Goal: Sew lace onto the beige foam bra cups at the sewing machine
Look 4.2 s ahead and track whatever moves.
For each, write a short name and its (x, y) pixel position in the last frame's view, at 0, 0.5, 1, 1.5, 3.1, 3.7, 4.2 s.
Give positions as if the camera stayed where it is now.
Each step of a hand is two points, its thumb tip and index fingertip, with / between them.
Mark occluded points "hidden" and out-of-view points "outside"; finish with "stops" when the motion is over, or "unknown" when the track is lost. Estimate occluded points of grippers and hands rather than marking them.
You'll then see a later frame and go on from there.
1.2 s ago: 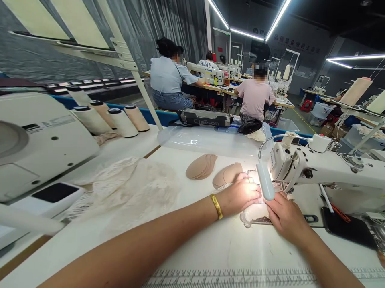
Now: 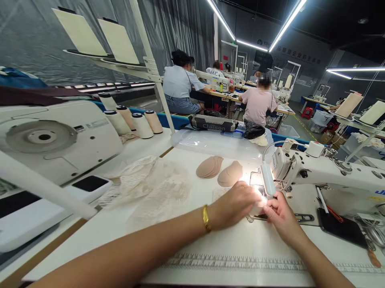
beige foam bra cup with lace: (257, 207) (242, 234) (253, 223) (255, 223) (263, 225) (266, 219) (265, 217)
left hand: (253, 207)/(259, 209) (246, 218)/(250, 210) (241, 205)/(244, 205) (245, 204)/(249, 205) unknown
right hand: (264, 205)/(265, 200) (249, 243)/(248, 223) (257, 227)/(267, 203) (262, 221)/(269, 203) (273, 209)/(263, 213) (277, 206)/(268, 208) (277, 206)/(269, 208)

